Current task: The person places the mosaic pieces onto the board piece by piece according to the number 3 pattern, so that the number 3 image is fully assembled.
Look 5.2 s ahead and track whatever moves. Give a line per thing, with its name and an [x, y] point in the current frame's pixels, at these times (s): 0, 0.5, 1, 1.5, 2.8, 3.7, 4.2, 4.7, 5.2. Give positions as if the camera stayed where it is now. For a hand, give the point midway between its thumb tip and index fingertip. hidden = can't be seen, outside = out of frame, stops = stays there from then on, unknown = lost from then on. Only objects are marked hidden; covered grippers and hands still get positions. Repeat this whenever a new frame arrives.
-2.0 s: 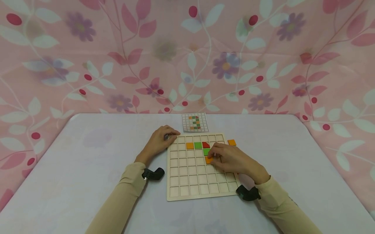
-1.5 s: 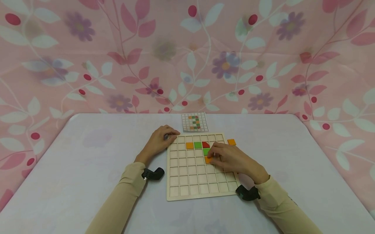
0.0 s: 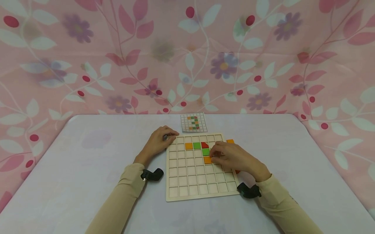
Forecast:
right hand: [210, 161] [215, 157] [221, 153] [229, 148] [239, 145] [240, 147] [240, 148] [240, 147] [237, 146]

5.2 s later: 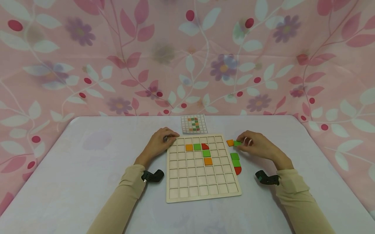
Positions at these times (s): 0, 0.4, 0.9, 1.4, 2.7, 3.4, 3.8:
green square tile: [238, 144] [235, 143] [231, 145] [226, 146] [215, 153] [208, 157] [205, 159]
right hand: [237, 147] [235, 146] [230, 148] [226, 149] [214, 156] [207, 160] [204, 162]

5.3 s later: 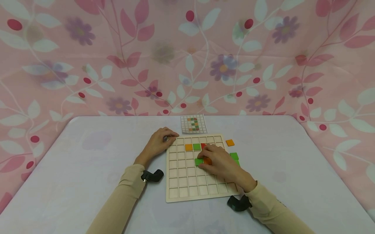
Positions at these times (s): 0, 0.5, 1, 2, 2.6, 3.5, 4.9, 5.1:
right hand: [197, 165] [198, 165] [198, 163] [199, 163] [199, 163] [210, 156] [236, 156] [236, 157]

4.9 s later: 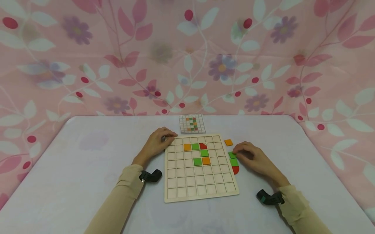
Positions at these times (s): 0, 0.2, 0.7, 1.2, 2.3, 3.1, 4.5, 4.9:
green square tile: [233, 155] [232, 155] [233, 155] [233, 153] [225, 155] [216, 161] [208, 167] [207, 167]
right hand: [235, 156] [234, 157] [234, 157] [235, 156] [227, 159] [218, 166] [210, 172] [210, 172]

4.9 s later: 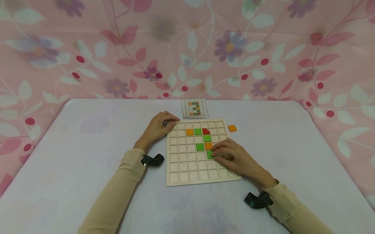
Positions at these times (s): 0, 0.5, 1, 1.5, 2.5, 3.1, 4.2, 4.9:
right hand: [213, 160] [213, 160] [212, 160] [212, 160] [212, 160] [219, 153] [239, 156] [239, 160]

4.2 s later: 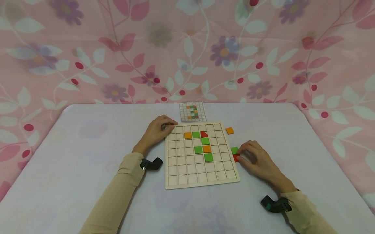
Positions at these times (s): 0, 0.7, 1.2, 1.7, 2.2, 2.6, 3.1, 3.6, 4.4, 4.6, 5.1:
red quarter-circle tile: [236, 158] [236, 158] [237, 159] [238, 159] [239, 159] [238, 158] [235, 157] [226, 158] [214, 160] [212, 160] [210, 164]
right hand: [237, 158] [237, 161] [236, 162] [236, 162] [237, 162] [237, 162] [233, 160] [224, 162] [212, 163] [210, 164] [208, 167]

